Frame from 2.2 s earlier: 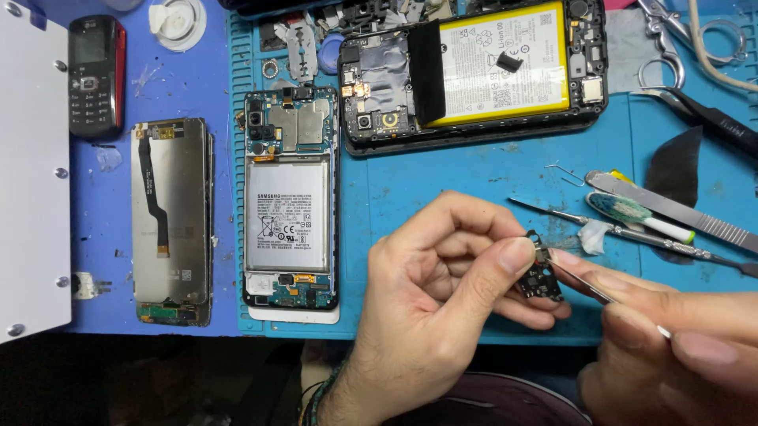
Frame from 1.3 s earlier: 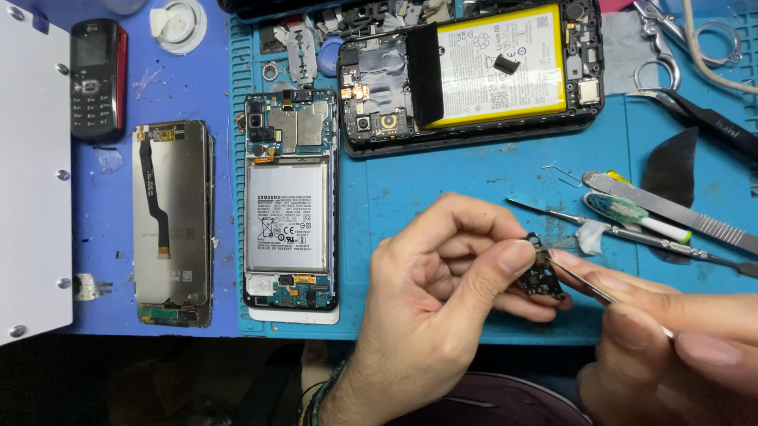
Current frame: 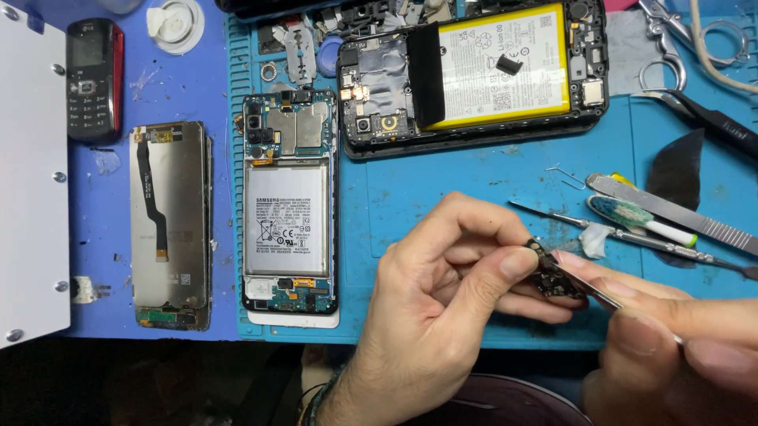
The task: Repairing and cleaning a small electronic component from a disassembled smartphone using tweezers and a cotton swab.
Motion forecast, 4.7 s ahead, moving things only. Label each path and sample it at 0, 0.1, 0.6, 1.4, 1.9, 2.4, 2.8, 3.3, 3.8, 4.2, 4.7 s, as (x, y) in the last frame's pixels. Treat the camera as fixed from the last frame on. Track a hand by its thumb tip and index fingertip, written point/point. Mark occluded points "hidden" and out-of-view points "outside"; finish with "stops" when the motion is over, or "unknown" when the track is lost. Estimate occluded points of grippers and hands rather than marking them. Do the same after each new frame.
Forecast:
silver metal tweezers: (623, 308) (623, 307) (620, 301) (623, 303) (632, 303) (630, 303) (648, 304) (628, 303) (630, 303) (626, 305) (619, 305)
right hand: (654, 304)/(618, 295) (620, 296)/(592, 283) (642, 301)/(634, 285) (660, 296)/(601, 284) (612, 303)/(588, 263) (645, 298)/(578, 269) (646, 291)/(621, 269) (603, 310)/(586, 267) (617, 315)/(593, 271) (615, 315)/(594, 275) (642, 317)/(691, 313)

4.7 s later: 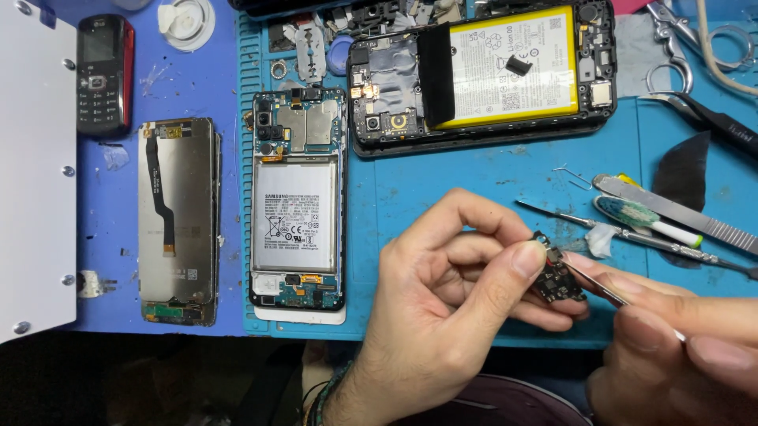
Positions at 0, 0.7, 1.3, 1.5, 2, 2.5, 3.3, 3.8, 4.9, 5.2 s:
small black circuit board: (554, 273) (567, 272) (549, 299) (555, 298) (562, 299) (569, 286) stops
silver metal tweezers: (628, 304) (626, 293) (578, 279) (592, 276) (607, 303) (645, 332) (637, 329) (636, 327) (638, 321) (637, 319)
left hand: (532, 263)/(527, 246) (540, 260)/(533, 245) (521, 278)/(516, 266) (530, 278)/(523, 264) (533, 286)/(527, 270) (540, 271)/(538, 252) (538, 266)/(535, 251) (543, 272)/(537, 254) (544, 275)/(537, 255) (551, 278)/(540, 259)
right hand: (650, 317)/(700, 313) (661, 322)/(675, 302) (584, 277)/(543, 242) (586, 275)/(550, 251) (666, 338)/(590, 286) (665, 361)/outside (652, 351)/(729, 343) (637, 337)/(668, 321) (655, 346)/(737, 343) (665, 341)/(733, 332)

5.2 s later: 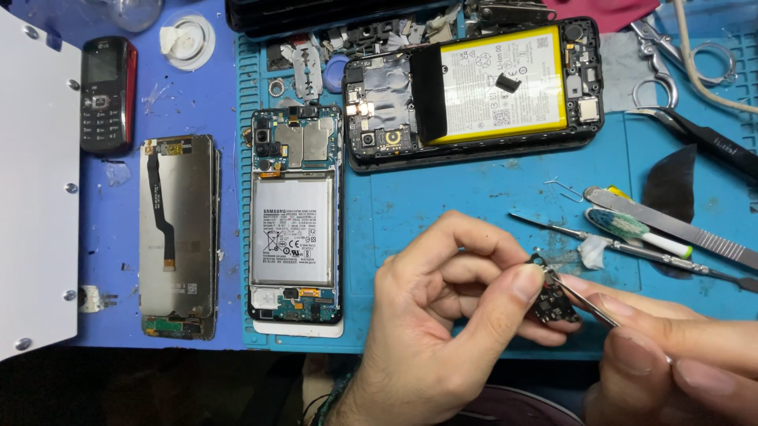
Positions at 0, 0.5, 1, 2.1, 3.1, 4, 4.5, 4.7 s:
right hand: (642, 345)/(702, 336) (639, 335)/(674, 322) (641, 346)/(703, 337) (638, 318)/(642, 306) (641, 331)/(677, 312) (632, 348)/(703, 340) (631, 351)/(700, 341) (650, 329)/(665, 311)

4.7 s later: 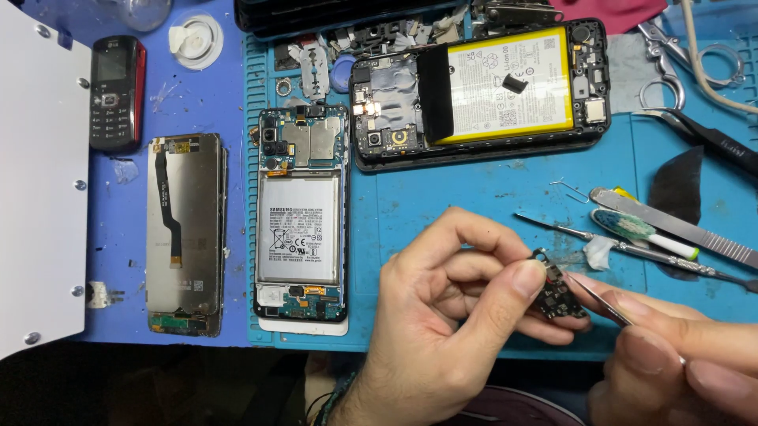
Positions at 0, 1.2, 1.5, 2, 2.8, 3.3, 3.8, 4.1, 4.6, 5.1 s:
right hand: (655, 331)/(671, 313) (637, 332)/(603, 296) (639, 346)/(701, 339) (648, 354)/(704, 342) (623, 342)/(616, 312) (631, 330)/(639, 322) (631, 314)/(563, 292) (631, 333)/(639, 319) (626, 336)/(615, 294) (633, 331)/(642, 321)

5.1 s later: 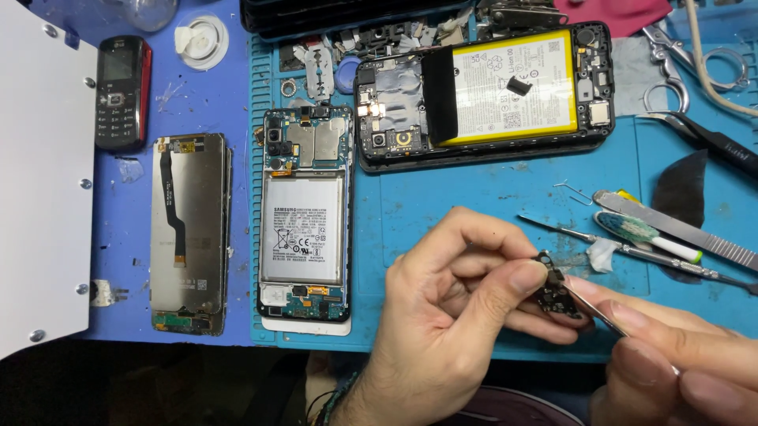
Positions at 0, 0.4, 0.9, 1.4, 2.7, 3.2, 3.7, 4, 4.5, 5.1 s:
silver metal tweezers: (625, 335) (632, 340) (630, 343) (634, 347) (634, 336) (629, 331) (632, 333) (632, 329) (580, 286) (585, 286)
left hand: (532, 279)/(529, 260) (530, 275)/(529, 256) (533, 276)/(531, 262) (535, 279)/(534, 265) (540, 283)/(534, 268) (539, 282)/(533, 267) (541, 281)/(534, 265) (543, 283)/(539, 267) (547, 279)/(529, 267) (540, 282)/(524, 269)
right hand: (635, 332)/(644, 321) (646, 351)/(602, 306) (627, 357)/(615, 316) (664, 354)/(590, 302) (633, 330)/(582, 297) (693, 357)/(613, 308) (654, 355)/(672, 331) (655, 345)/(654, 323) (581, 273)/(551, 261) (587, 276)/(562, 263)

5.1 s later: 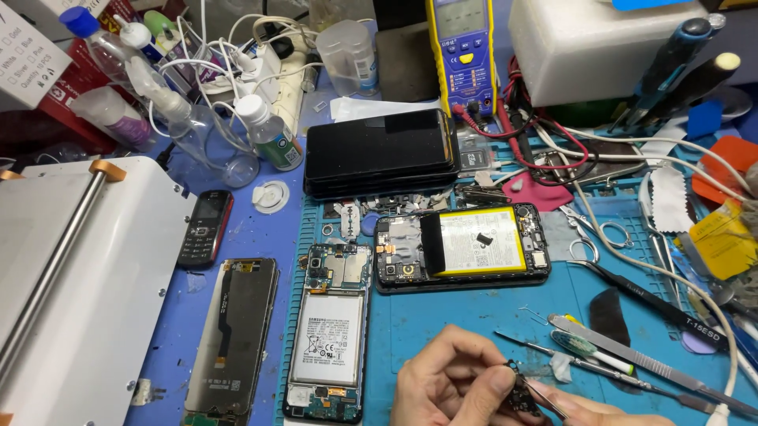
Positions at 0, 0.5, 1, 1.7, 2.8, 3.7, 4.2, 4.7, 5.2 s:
small black circuit board: (520, 391) (518, 391) (518, 391) (519, 392) (531, 374) (505, 358) (493, 345) (505, 358) (513, 365)
silver metal tweezers: (563, 415) (556, 410) (559, 414) (564, 413) (585, 404) (636, 408) (611, 397) outside outside
left hand: (508, 375)/(497, 368) (503, 374)/(496, 367) (503, 376)/(496, 367) (502, 377)/(497, 369) (514, 383)/(512, 370) (500, 368)/(507, 333) (490, 358)/(487, 325) (500, 370)/(488, 344) (506, 378)/(493, 353)
right hand: (561, 405)/(540, 393) (565, 407)/(542, 393) (569, 412)/(543, 396) (574, 411)/(548, 397) (550, 383)/(557, 358) (611, 422)/(627, 369) (616, 398)/(631, 388) (622, 413)/(593, 381) outside/(557, 422)

